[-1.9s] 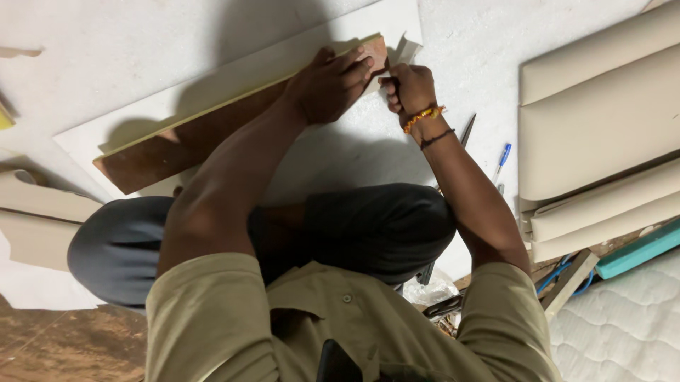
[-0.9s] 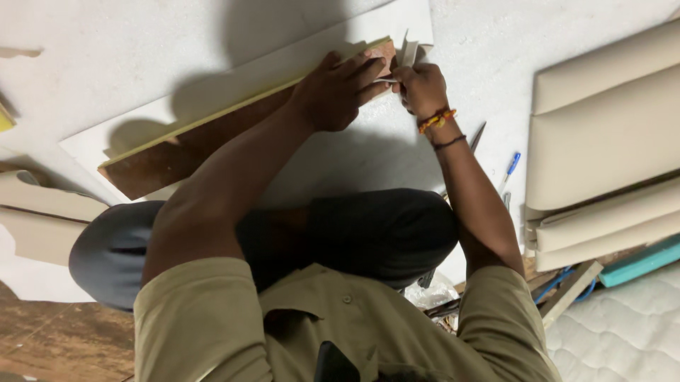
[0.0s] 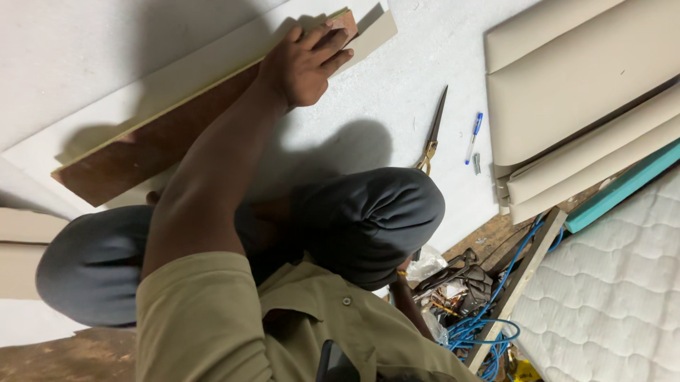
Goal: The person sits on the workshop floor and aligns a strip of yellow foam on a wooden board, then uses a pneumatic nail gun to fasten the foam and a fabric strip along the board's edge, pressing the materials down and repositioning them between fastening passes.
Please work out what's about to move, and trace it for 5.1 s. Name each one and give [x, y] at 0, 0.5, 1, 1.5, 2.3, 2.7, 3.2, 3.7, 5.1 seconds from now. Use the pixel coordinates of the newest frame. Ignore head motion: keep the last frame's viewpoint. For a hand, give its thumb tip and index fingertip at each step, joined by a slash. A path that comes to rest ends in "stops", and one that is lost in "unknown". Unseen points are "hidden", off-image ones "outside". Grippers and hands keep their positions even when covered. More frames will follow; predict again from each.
wooden board with yellow foam: [207, 108] [205, 110] [207, 115] [204, 113] [204, 118] [203, 114] [200, 118] [196, 120] [194, 120]
beige fabric strip: [202, 68] [197, 72] [196, 74] [195, 70] [189, 78] [188, 77] [185, 82] [185, 83] [181, 85]
gray and red pneumatic nail gun: hidden [452, 121] [382, 80] [448, 72] [413, 68] [413, 68] [413, 68] [431, 70] [450, 22]
left hand: [324, 72]/[344, 54] [330, 72]/[350, 51] [325, 60]/[345, 34] [335, 70]/[354, 49] [326, 83]/[349, 60] [332, 69]/[350, 51] [324, 73]/[338, 42] [328, 75]/[336, 54] [333, 74]/[347, 38]
right hand: [379, 227]/[391, 218] [448, 156]/[457, 138] [399, 112]/[402, 99] [436, 103]/[452, 83] [340, 8]/outside [348, 12]/[346, 10] [341, 41]/[333, 31] [402, 88]/[427, 76] [435, 46]/[452, 8]

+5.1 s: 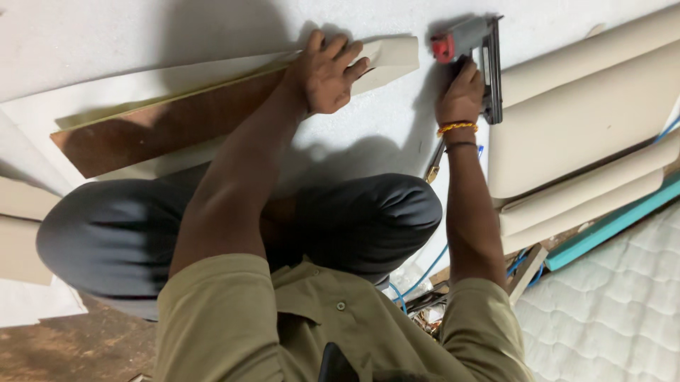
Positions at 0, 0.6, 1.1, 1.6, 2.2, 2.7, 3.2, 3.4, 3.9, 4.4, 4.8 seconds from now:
wooden board with yellow foam: [210, 112] [224, 111] [357, 18] [360, 6] [324, 50] [335, 45] [334, 46] [341, 38] [359, 21] [361, 14] [359, 9]
beige fabric strip: [204, 76] [212, 78] [359, 63] [370, 47] [332, 71] [327, 80] [337, 78] [344, 74] [360, 62] [364, 54] [366, 51]
left hand: [353, 89]/[372, 57] [366, 80]/[381, 46] [266, 109]/[293, 86] [282, 80]/[304, 66] [275, 79]/[312, 66] [286, 88]/[316, 73] [294, 92]/[316, 80] [295, 90]/[318, 75] [267, 94]/[312, 62] [280, 85]/[319, 64] [278, 83]/[315, 67]
right hand: [449, 78]/[470, 46] [388, 52]/[379, 30] unknown

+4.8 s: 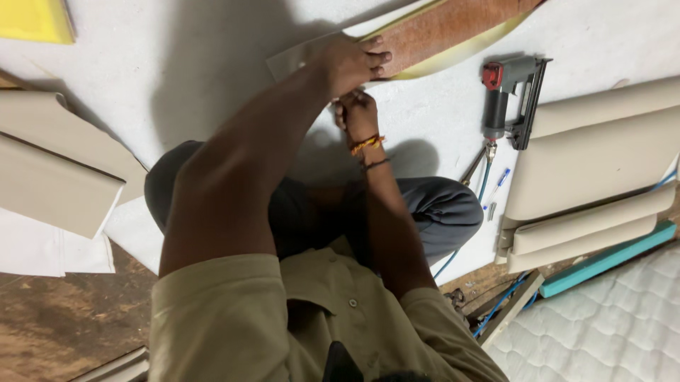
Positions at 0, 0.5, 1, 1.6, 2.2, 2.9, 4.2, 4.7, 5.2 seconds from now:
gray and red pneumatic nail gun: [510, 93] [510, 93] [507, 87] [509, 95] [373, 117] [412, 116] [457, 140] stops
left hand: [360, 76]/[393, 67] [327, 104]/[385, 72] [329, 86]/[391, 68] [346, 69]/[390, 65] [349, 73]/[388, 76] [359, 65]/[396, 68] unknown
right hand: [337, 77]/[331, 85] [336, 80]/[339, 83] [513, 72]/[528, 76] [491, 114]/[516, 102] [388, 139]/[386, 116] [423, 142]/[430, 117] [334, 63]/[378, 31] [322, 74]/[384, 25] [325, 66]/[382, 24]

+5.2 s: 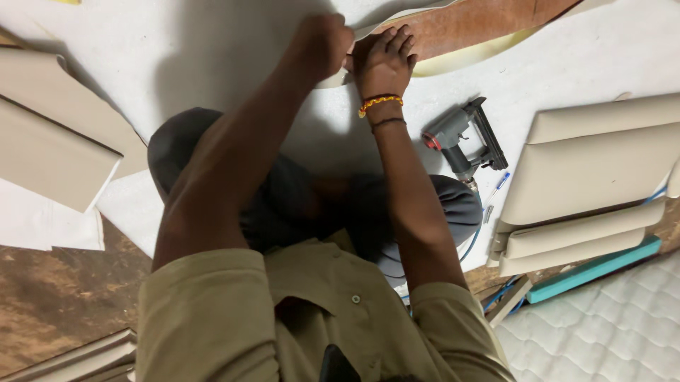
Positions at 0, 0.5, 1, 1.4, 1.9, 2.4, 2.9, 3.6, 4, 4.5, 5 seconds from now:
wooden board with yellow foam: [473, 23] [481, 16] [473, 20] [470, 21] [471, 16] [470, 19] [467, 21] [460, 24] [448, 33] [389, 54] [407, 54]
beige fabric strip: [473, 57] [477, 55] [478, 55] [475, 56] [431, 70] [475, 54] [475, 55] [459, 61] [454, 61] [393, 87] [391, 89]
gray and red pneumatic nail gun: [463, 138] [463, 138] [451, 140] [461, 128] [472, 76] [362, 56] [356, 61] [508, 91] [478, 124] [465, 123] [472, 134]
left hand: [374, 42]/[365, 32] [359, 72]/[356, 59] [341, 70]/[341, 53] [347, 76]/[343, 36] [348, 79]/[342, 37] [347, 75]/[348, 59] [337, 80]/[343, 42] [345, 67]/[343, 40] [343, 79]/[348, 26] [280, 71]/[272, 57] [409, 61]/[441, 43]
right hand: [339, 51]/[400, 13] [342, 51]/[396, 10] [440, 119]/[459, 116] [433, 155]/[457, 142] [462, 101]/[480, 65] [364, 82]/[374, 64] [359, 89]/[372, 73] [486, 120]/[518, 99] [453, 151]/[483, 133] [445, 144]/[464, 127] [385, 75]/[383, 90]

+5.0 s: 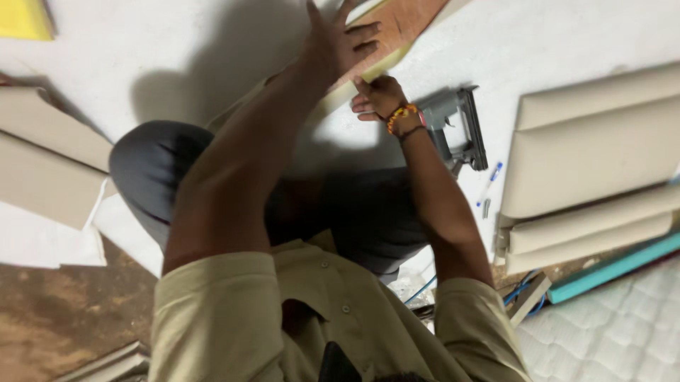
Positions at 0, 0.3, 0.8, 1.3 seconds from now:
beige fabric strip: [356, 85] [375, 73] stops
left hand: [364, 54]/[395, 32] [340, 83]/[376, 55] [351, 68]/[376, 61] [341, 75]/[378, 55]
right hand: [350, 72]/[353, 88] [350, 79]/[346, 87] [339, 95]/[343, 90] [343, 69]/[347, 102]

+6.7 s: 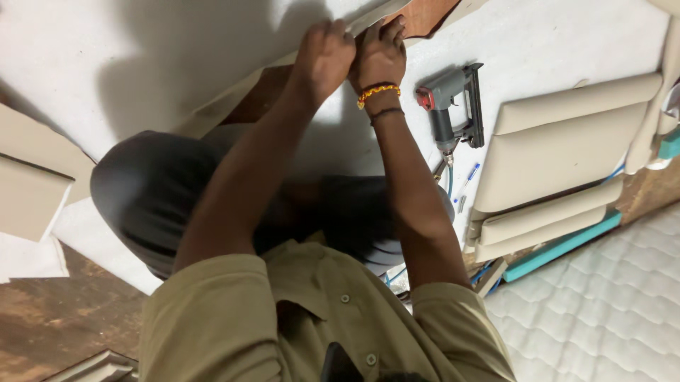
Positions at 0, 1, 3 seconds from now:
wooden board with yellow foam: [351, 53] [341, 55] [331, 87]
beige fabric strip: [359, 25] [348, 63] [337, 71]
gray and red pneumatic nail gun: [450, 102] [448, 102] [425, 134]
left hand: [360, 28]/[362, 21] [337, 68]/[343, 43] [315, 82]/[317, 49]
right hand: [352, 36]/outside [427, 106]/[452, 97] [422, 139]/[431, 132]

